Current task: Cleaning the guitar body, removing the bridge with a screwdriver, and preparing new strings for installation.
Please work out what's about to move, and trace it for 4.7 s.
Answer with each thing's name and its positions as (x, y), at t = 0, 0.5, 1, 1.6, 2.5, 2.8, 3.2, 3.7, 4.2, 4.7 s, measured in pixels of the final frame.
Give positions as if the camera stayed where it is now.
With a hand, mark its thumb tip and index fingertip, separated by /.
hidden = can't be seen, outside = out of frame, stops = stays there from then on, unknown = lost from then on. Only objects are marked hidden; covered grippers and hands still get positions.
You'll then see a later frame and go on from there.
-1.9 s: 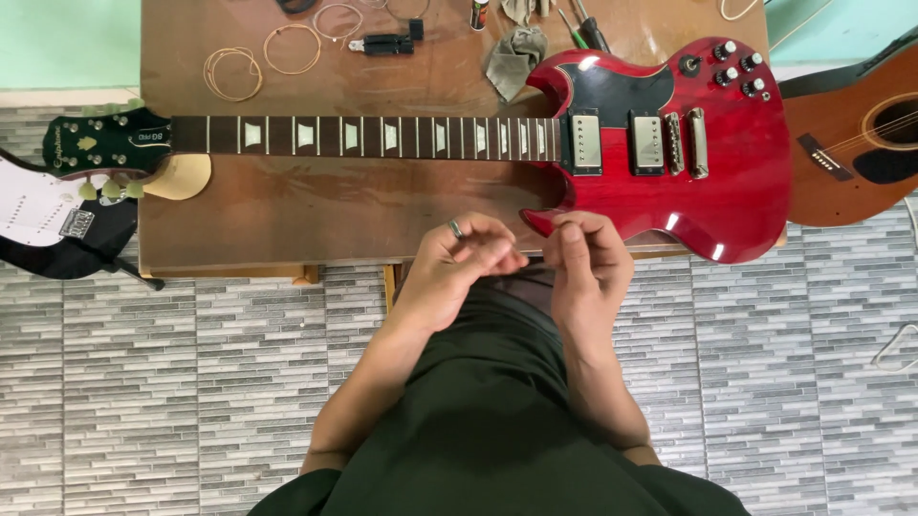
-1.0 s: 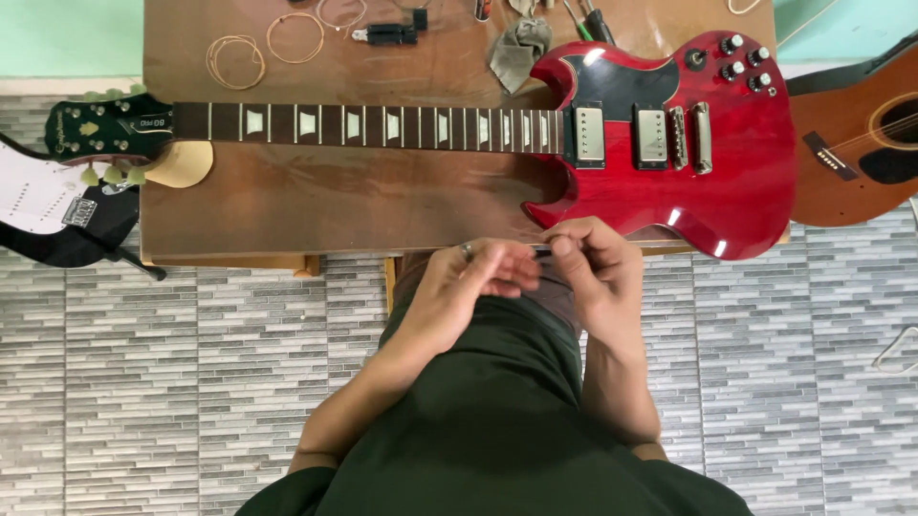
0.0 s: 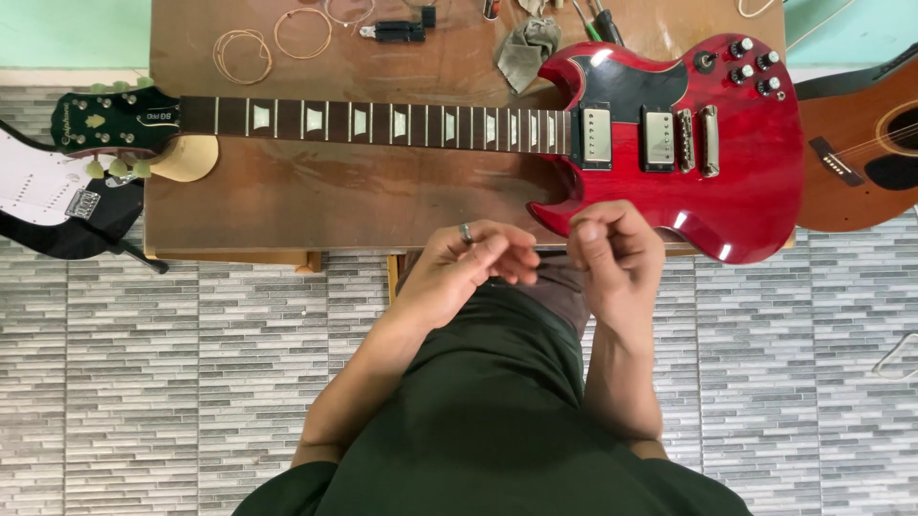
thin steel guitar string: (552, 244) (559, 220) (531, 219) (544, 195) (513, 227) (515, 259) (513, 242) (510, 180) (512, 232) (492, 197)
left hand: (500, 243)/(529, 242) (506, 319)/(538, 302) (516, 261)/(516, 248) (517, 280)/(515, 246) (486, 251)/(491, 247) (496, 268)/(502, 256) (486, 261)/(496, 246) (445, 247)/(410, 211) (479, 247)/(497, 229) (436, 212)/(445, 202)
right hand: (583, 218)/(573, 217) (580, 193)/(570, 193) (561, 200)/(551, 199) (579, 180)/(569, 180) (552, 200)/(547, 199) (517, 209)/(515, 218) (524, 217)/(525, 222) (545, 208)/(533, 217) (526, 259)/(530, 237) (507, 271)/(521, 223)

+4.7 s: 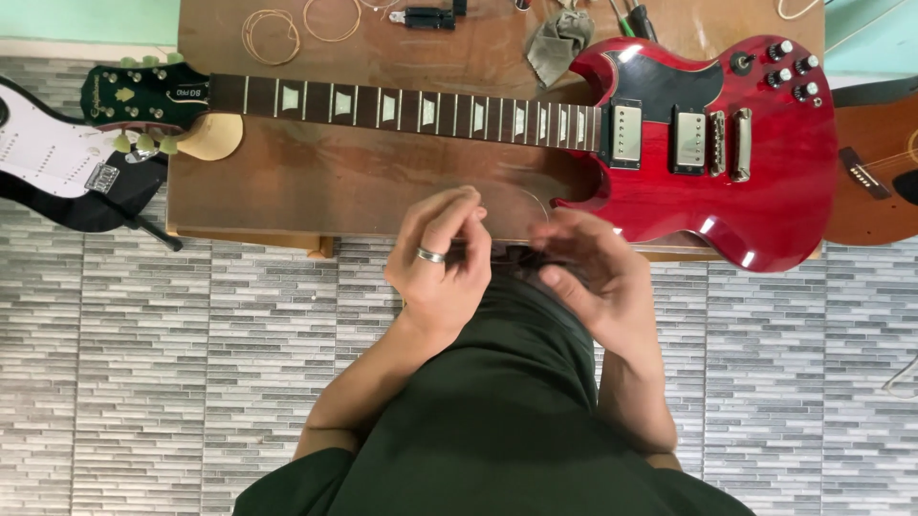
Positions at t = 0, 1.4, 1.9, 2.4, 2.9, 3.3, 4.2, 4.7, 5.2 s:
thin steel guitar string: (528, 195) (534, 232) (535, 233) (531, 223) (543, 228) (540, 234) (547, 223) (549, 233) (498, 223)
left hand: (469, 207)/(480, 198) (494, 209)/(516, 244) (503, 213)/(518, 245) (506, 216)/(522, 256) (530, 229)/(539, 258) (522, 219)/(540, 244) (517, 215)/(532, 215) (533, 237)/(534, 226) (478, 231)/(485, 228)
right hand: (534, 270)/(551, 222) (582, 225)/(575, 224) (574, 225)/(570, 224) (555, 202)/(558, 209) (562, 225)/(558, 214) (570, 247)/(553, 239) (568, 233)/(561, 205) (563, 218)/(568, 189) (519, 221)/(512, 214)

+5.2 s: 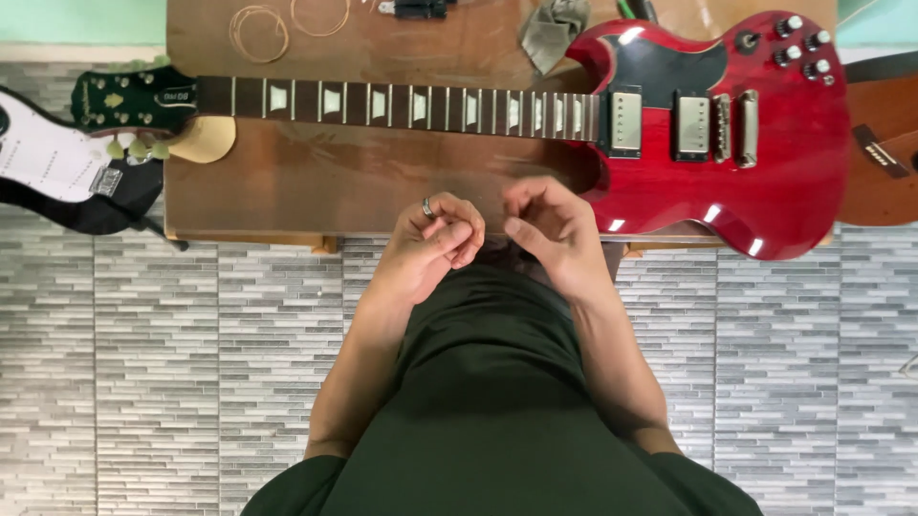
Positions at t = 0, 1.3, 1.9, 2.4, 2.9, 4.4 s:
thin steel guitar string: (491, 224) (497, 230) (528, 230) (531, 243) (526, 216) (532, 279)
left hand: (470, 233)/(478, 229) (468, 215)/(472, 193) (509, 227)/(524, 233) (494, 222)/(499, 221) (472, 211)/(479, 213) (523, 285)/(538, 289)
right hand: (512, 221)/(504, 214) (529, 227)/(512, 219) (553, 243)/(532, 231) (564, 253)/(567, 253) (568, 225)/(563, 214) (551, 272)/(634, 210)

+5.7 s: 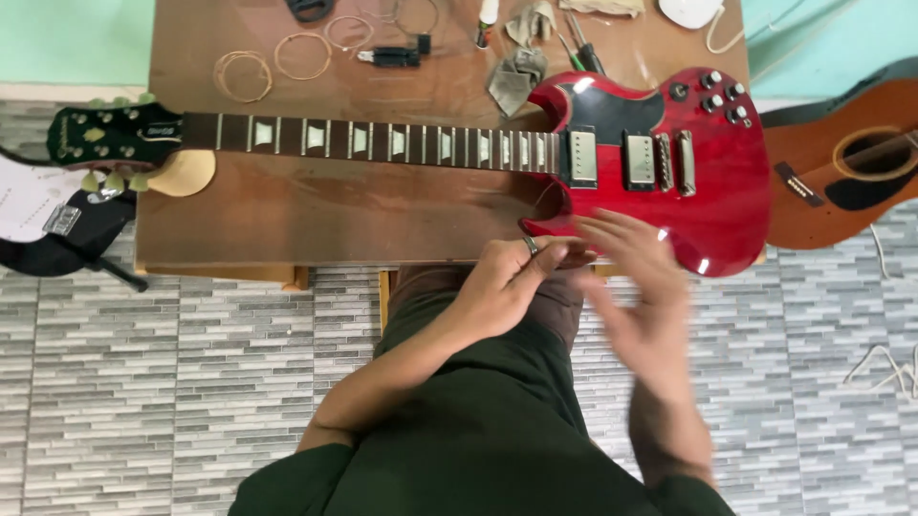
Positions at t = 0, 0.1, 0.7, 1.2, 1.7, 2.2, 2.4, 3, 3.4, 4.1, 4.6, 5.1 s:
thin steel guitar string: (571, 247) (567, 247) (542, 254) (551, 263) (566, 284) (561, 294) (562, 296) (564, 296) (563, 295) (646, 203) (702, 141) (697, 143)
left hand: (549, 257)/(556, 273) (552, 272)/(548, 288) (540, 248)/(544, 229) (549, 266)/(549, 251) (556, 273)/(559, 280) (562, 282)/(558, 291) (562, 285)/(561, 293) (556, 302)/(564, 288) (560, 293)/(564, 283) (615, 200)/(611, 201) (680, 151)/(679, 133) (678, 146)/(679, 134)
right hand: (566, 278)/(574, 233) (513, 265)/(516, 235) (538, 272)/(518, 286) (548, 268)/(549, 271) (565, 281)/(561, 290) (563, 298)/(562, 303) (563, 300)/(562, 301) (569, 305)/(566, 305) (566, 293)/(564, 294) (674, 201)/(666, 202) (712, 147)/(706, 149) (706, 147)/(700, 148)

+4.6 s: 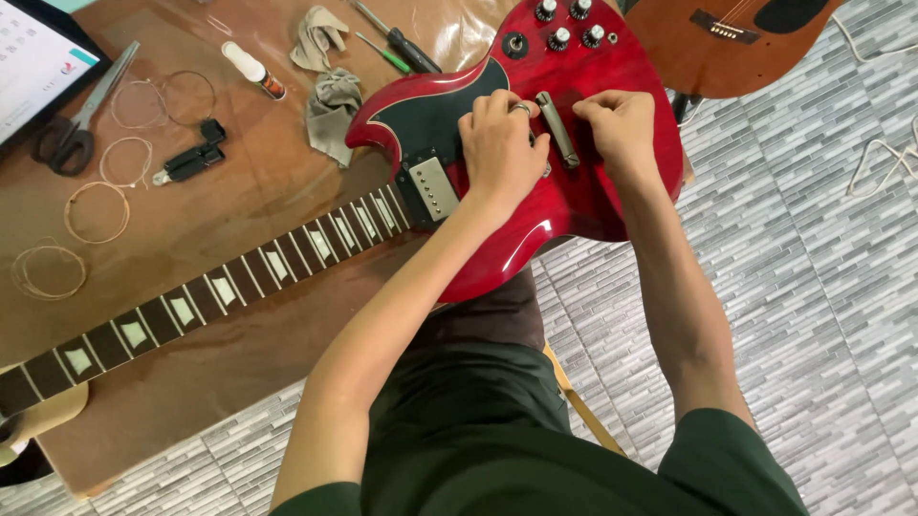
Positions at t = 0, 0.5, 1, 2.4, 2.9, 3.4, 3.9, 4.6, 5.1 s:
thin steel guitar string: (562, 109) (558, 113) (550, 108) (563, 117) (370, 192) (363, 192) (130, 282) outside outside
right hand: (577, 107)/(571, 114) (571, 111)/(565, 116) (561, 110)/(551, 113) (591, 108)/(588, 109) (551, 112)/(540, 109) (520, 124)/(519, 119) (379, 194)/(374, 166) outside outside

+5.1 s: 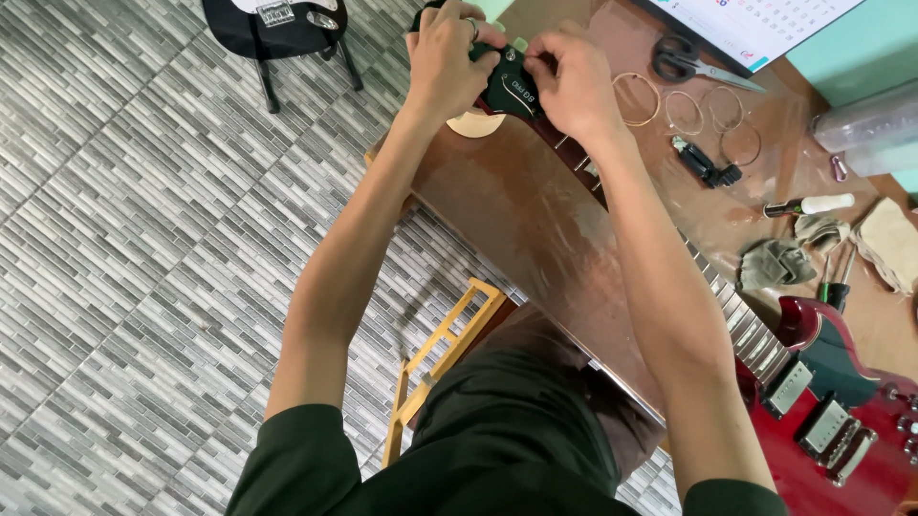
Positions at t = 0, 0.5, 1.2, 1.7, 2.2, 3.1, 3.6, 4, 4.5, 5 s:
thin steel guitar string: (516, 54) (519, 56) (527, 42) (522, 50) (521, 50) (519, 46) (524, 44) (516, 44) (527, 48) (555, 68)
left hand: (489, 51)/(503, 44) (500, 53)/(510, 52) (509, 39)/(508, 38) (514, 51)/(515, 55) (502, 38)/(512, 46) (507, 43)/(515, 47) (500, 35)/(502, 42) (505, 36)/(509, 43) (489, 9)/(489, 18) (504, 22)/(507, 23)
right hand: (532, 59)/(533, 63) (544, 58)/(535, 67) (529, 41)/(527, 45) (528, 59)/(526, 61) (536, 57)/(554, 47) (524, 54)/(564, 35) (529, 55)/(530, 60) (516, 55)/(521, 55) (552, 65)/(542, 69) (599, 94)/(579, 99)

